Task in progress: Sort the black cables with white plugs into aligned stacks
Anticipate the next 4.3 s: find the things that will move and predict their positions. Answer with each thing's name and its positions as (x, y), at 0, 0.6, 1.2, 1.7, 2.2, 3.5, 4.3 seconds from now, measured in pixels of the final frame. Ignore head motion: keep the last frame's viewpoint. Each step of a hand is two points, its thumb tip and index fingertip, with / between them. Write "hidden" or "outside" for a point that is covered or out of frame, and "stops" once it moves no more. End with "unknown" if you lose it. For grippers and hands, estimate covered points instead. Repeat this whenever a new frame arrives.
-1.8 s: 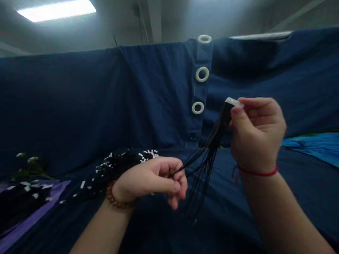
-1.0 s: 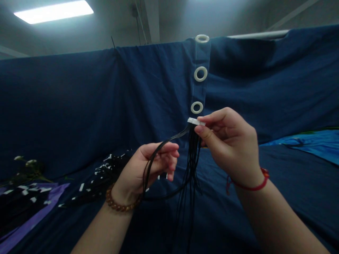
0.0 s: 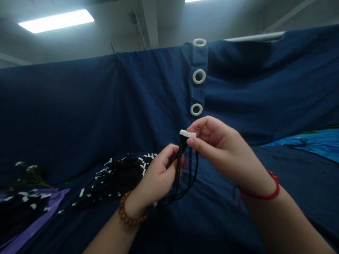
black cable harness with white plugs: (179, 164) (171, 159) (160, 148) (143, 133) (157, 221) (160, 225) (169, 216)
left hand: (185, 157)/(185, 161) (175, 149)/(177, 150) (148, 142)/(148, 144) (132, 129)/(134, 140) (154, 182)/(155, 187) (165, 193)/(168, 198) (170, 210)/(174, 225)
right hand: (186, 141)/(188, 133) (182, 144)/(187, 151) (199, 136)/(190, 143) (183, 208)/(181, 211) (259, 220)/(242, 199) unknown

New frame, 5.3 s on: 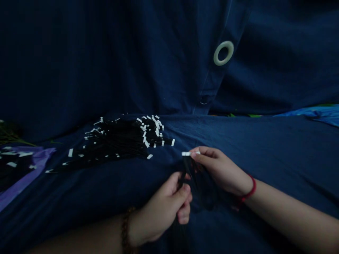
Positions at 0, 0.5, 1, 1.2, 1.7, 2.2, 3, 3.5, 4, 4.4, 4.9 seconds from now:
black cable harness with white plugs: (188, 173) (191, 195) (196, 196) (196, 193) (175, 204) (176, 203) (172, 201) (175, 201) (171, 201) (171, 202) (173, 205)
right hand: (189, 153)/(189, 158) (187, 163)/(188, 165) (182, 166)/(184, 169) (182, 169)/(185, 172) (181, 180)/(182, 180) (180, 190)/(180, 188) (175, 187)/(174, 178) (178, 178)/(183, 181) (185, 201)/(176, 181) (183, 204)/(176, 183) (182, 204)/(181, 191)

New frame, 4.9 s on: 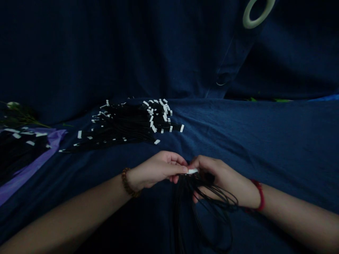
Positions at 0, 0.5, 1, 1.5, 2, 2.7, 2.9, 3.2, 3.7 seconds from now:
black cable harness with white plugs: (181, 190) (181, 193) (182, 190) (182, 192) (181, 197) (184, 187) (183, 187) (183, 189) (185, 185)
right hand: (191, 191)/(190, 177) (186, 186)/(191, 180) (190, 179)/(192, 172) (191, 182)/(189, 172) (190, 180)/(196, 180) (191, 167)/(191, 162) (188, 168)/(186, 161) (187, 177)/(196, 170) (194, 165)/(198, 167)

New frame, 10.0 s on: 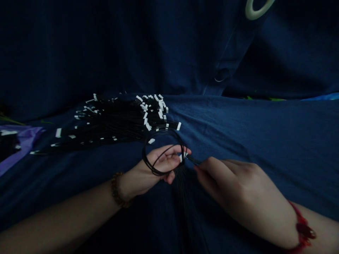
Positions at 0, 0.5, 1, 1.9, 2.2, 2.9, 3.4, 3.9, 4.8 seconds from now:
left hand: (184, 157)/(190, 153) (185, 156)/(189, 151) (184, 155)/(187, 149) (183, 155)/(186, 150) (184, 156)/(188, 151) (184, 158)/(189, 152) (182, 158)/(188, 152) (190, 160)/(191, 156) (186, 155)/(187, 150)
right hand: (201, 172)/(208, 183) (207, 168)/(205, 173) (196, 229)/(200, 229) (291, 120)/(249, 137) (200, 168)/(203, 180) (209, 171)/(213, 185) (201, 171)/(206, 181) (200, 172)/(205, 182) (227, 217)/(220, 215)

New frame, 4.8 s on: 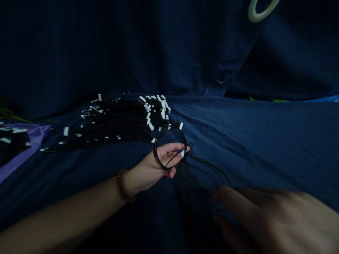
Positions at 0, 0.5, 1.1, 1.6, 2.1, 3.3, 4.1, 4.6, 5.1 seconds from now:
right hand: (226, 214)/(220, 211) (201, 193)/(202, 201) (191, 181)/(189, 192) (187, 175)/(183, 180) (182, 175)/(179, 181) (328, 87)/(252, 108) (207, 173)/(209, 184) (208, 175)/(211, 182) (201, 173)/(203, 179)

